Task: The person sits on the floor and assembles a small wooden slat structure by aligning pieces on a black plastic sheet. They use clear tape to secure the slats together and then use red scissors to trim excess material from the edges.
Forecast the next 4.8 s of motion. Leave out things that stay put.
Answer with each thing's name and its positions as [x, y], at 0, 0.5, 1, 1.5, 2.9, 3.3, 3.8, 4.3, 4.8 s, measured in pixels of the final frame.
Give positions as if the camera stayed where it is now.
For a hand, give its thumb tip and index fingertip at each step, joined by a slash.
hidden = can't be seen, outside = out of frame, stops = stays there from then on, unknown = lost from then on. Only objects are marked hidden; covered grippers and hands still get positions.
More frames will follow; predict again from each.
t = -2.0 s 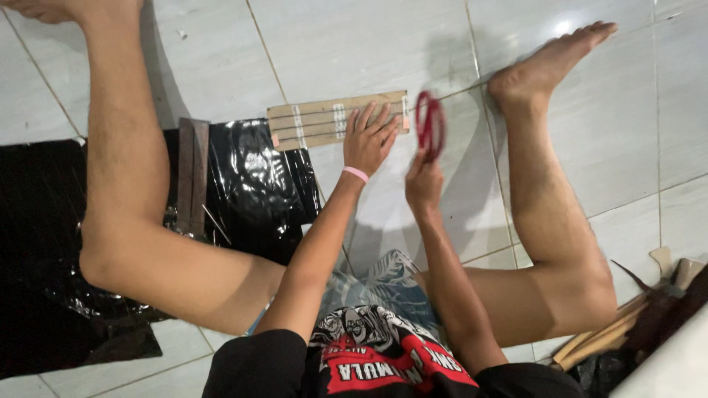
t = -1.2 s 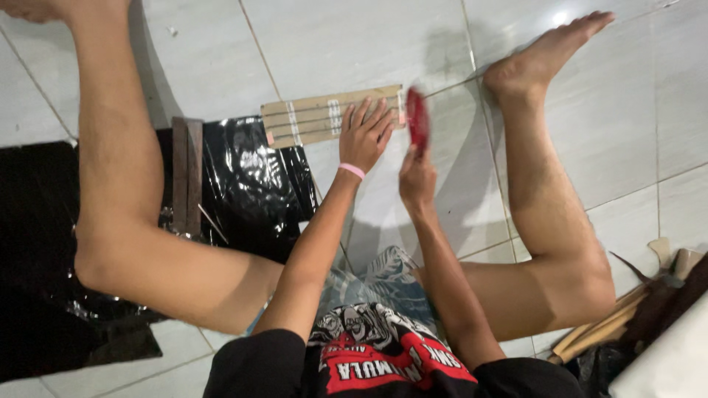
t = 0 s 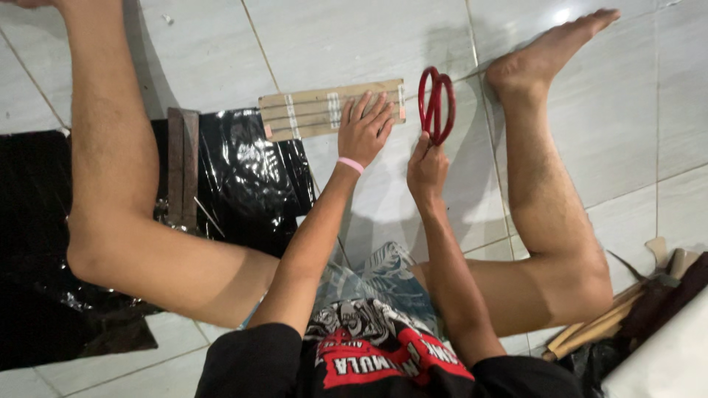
red-handled scissors: [435, 127] [418, 130] [418, 130] [430, 131] [417, 129] [462, 128] [480, 132] [442, 101] [434, 96]
wide tan slatted wooden panel: [332, 109] [331, 109] [330, 113] [329, 108] [326, 107] [325, 124] [352, 105] [365, 116] [356, 119]
left hand: [391, 122]/[390, 108] [391, 121]/[390, 106] [390, 121]/[388, 105] [389, 121]/[388, 105] [388, 123]/[385, 106] [343, 133]/[333, 72] [346, 110]/[322, 107] [403, 121]/[399, 89] [399, 113]/[397, 87]
right hand: [421, 135]/[422, 137] [416, 137]/[419, 136] [412, 137]/[418, 134] [417, 139]/[417, 143] [412, 143]/[414, 143] [449, 137]/[442, 144] [467, 139]/[455, 147] [439, 115]/[442, 117] [433, 109]/[439, 108]

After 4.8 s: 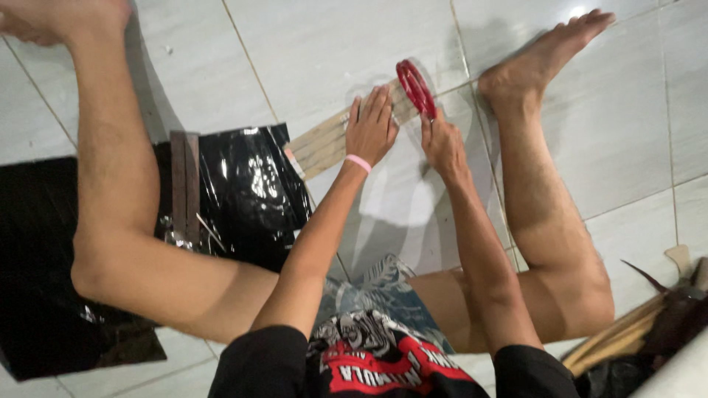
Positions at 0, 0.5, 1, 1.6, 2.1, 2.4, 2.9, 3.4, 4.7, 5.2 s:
red-handled scissors: [425, 106] [426, 106] [424, 96] [417, 100] [417, 101] [430, 99] [418, 98] [428, 94] [432, 99] [446, 88]
left hand: [392, 123]/[388, 98] [392, 121]/[393, 95] [391, 119]/[392, 94] [392, 119]/[392, 93] [391, 119]/[392, 92] [391, 120]/[391, 93] [391, 119]/[391, 92] [389, 118]/[389, 92] [389, 115]/[390, 90] [389, 112]/[381, 82]
right hand: [424, 119]/[430, 117] [425, 114]/[431, 108] [422, 108]/[425, 105] [418, 108]/[424, 105] [416, 109]/[421, 104] [424, 109]/[430, 99] [417, 109]/[423, 102] [422, 109]/[426, 102] [423, 108]/[430, 102] [441, 96]/[435, 108]

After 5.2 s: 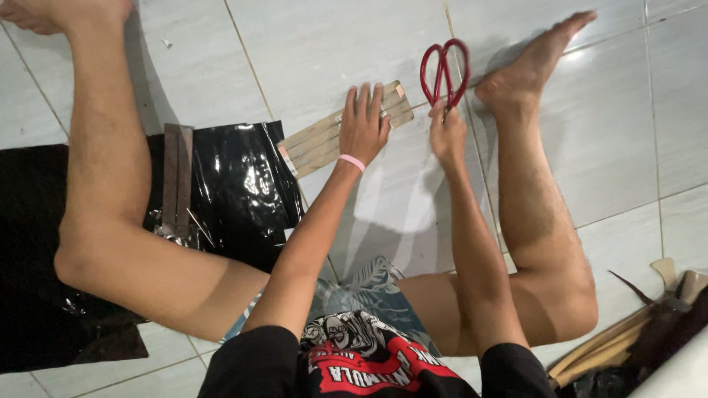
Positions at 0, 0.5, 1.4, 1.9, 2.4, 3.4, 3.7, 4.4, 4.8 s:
red-handled scissors: [445, 96] [445, 90] [434, 101] [434, 101] [434, 101] [434, 101] [447, 91] [475, 10] [475, 10]
wide tan slatted wooden panel: [345, 129] [354, 148] [397, 148] [394, 146] [400, 120] [346, 133] [313, 137] [368, 59] [368, 59]
black plastic sheet: [129, 238] [129, 238] [129, 238] [129, 238] [129, 238] [129, 238] [129, 238] [143, 246] [159, 240]
left hand: [388, 118]/[381, 89] [390, 117]/[380, 108] [374, 112]/[381, 108] [380, 117]/[377, 106] [373, 128]/[367, 98] [340, 180]/[329, 163] [310, 183]/[299, 169] [169, 307]/[160, 302] [168, 331]/[157, 337]
right hand: [439, 105]/[433, 116] [437, 104]/[452, 102] [403, 150]/[402, 132] [399, 151]/[401, 137] [406, 142]/[406, 131] [383, 128]/[392, 113] [444, 123]/[460, 115] [315, 150]/[322, 134] [306, 198]/[317, 176]

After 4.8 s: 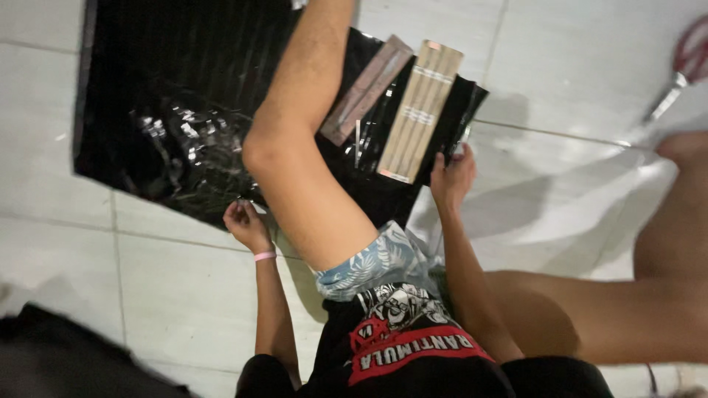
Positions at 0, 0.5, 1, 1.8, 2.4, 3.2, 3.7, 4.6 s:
wide tan slatted wooden panel: [420, 113] [420, 113] [420, 113] [420, 113] [567, 70] [455, 59] [455, 59] [456, 36]
long brown slotted wooden strip: [366, 91] [366, 91] [366, 91] [366, 91] [537, 13] outside stops
black plastic sheet: [282, 116] [410, 101] [445, 76] [439, 78] [419, 75] stops
thin metal needle: [357, 143] [357, 143] [357, 143] [357, 143] [357, 143] [357, 143] [498, 110] hidden
left hand: [245, 201]/[233, 199] [217, 151]/[205, 146] [482, 116]/[487, 90] [494, 109]/[504, 84] [499, 64]/[492, 49] [439, 119]/[429, 55] [429, 95]/[427, 33] [406, 120]/[426, 38]
right hand: [439, 158]/[463, 145] [593, 114]/[608, 113] [622, 102]/[617, 102] [646, 72]/[655, 76] [557, 98]/[569, 99] [482, 118]/[511, 95] [492, 120]/[490, 115] [422, 126]/[458, 77]

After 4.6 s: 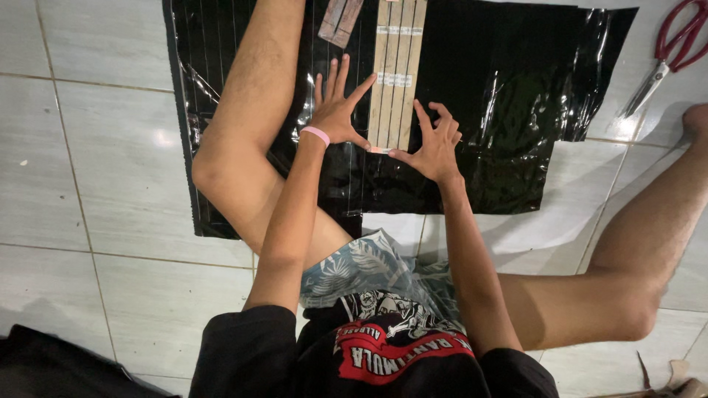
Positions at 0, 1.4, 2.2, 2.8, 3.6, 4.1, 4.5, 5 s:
wide tan slatted wooden panel: [396, 75] [391, 47] [452, 29] stops
long brown slotted wooden strip: [341, 18] [341, 18] outside [366, 13] [373, 50] [374, 75] stops
short gray slotted wooden strip: outside outside outside [368, 146] [365, 158] [363, 170] stops
left hand: [370, 156]/[375, 74] outside outside [364, 185]/[342, 150] [365, 204]/[379, 160] [355, 200]/[362, 156] [340, 184]/[343, 146] [346, 198]/[354, 153]
right hand: [387, 158]/[416, 105] [401, 118]/[415, 89] [343, 21]/outside [372, 21]/[385, 8] [365, 110]/[380, 71] [380, 109]/[391, 70] [374, 214]/[384, 171] [369, 214]/[381, 172]

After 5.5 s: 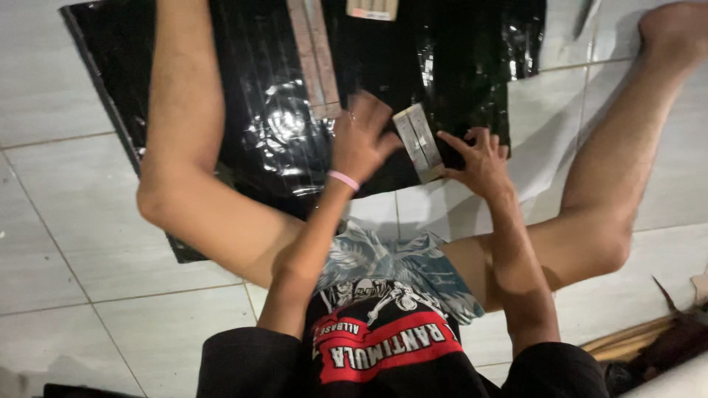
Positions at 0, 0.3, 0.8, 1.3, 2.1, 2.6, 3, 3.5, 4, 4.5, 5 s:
wide tan slatted wooden panel: [373, 8] [373, 8] [373, 8] [373, 8] [373, 8] [373, 8] [373, 8] [373, 8] [373, 8] outside [343, 10]
long brown slotted wooden strip: [313, 53] [315, 47] [425, 25] [444, 23] [442, 15] [441, 16] [431, 0] [344, 14] outside hidden hidden
short gray slotted wooden strip: [419, 143] [423, 139] [485, 100] [481, 99] [469, 96] [468, 96] [465, 90] [468, 1] outside stops
left hand: [396, 144]/[384, 110] [339, 95]/[306, 63] [427, 57]/[425, 21] [440, 41]/[443, 3] [442, 48]/[444, 10] [441, 48]/[442, 8] [425, 42]/[440, 23] [362, 77]/[327, 26] outside outside [338, 82]/[314, 69]
right hand: [442, 176]/[444, 133] [435, 164]/[429, 138] [483, 128]/[486, 96] [484, 130]/[483, 99] [479, 128]/[474, 97] [480, 125]/[477, 94] [450, 125]/[488, 82] [484, 14]/[482, 26] outside outside [377, 43]/[388, 1]

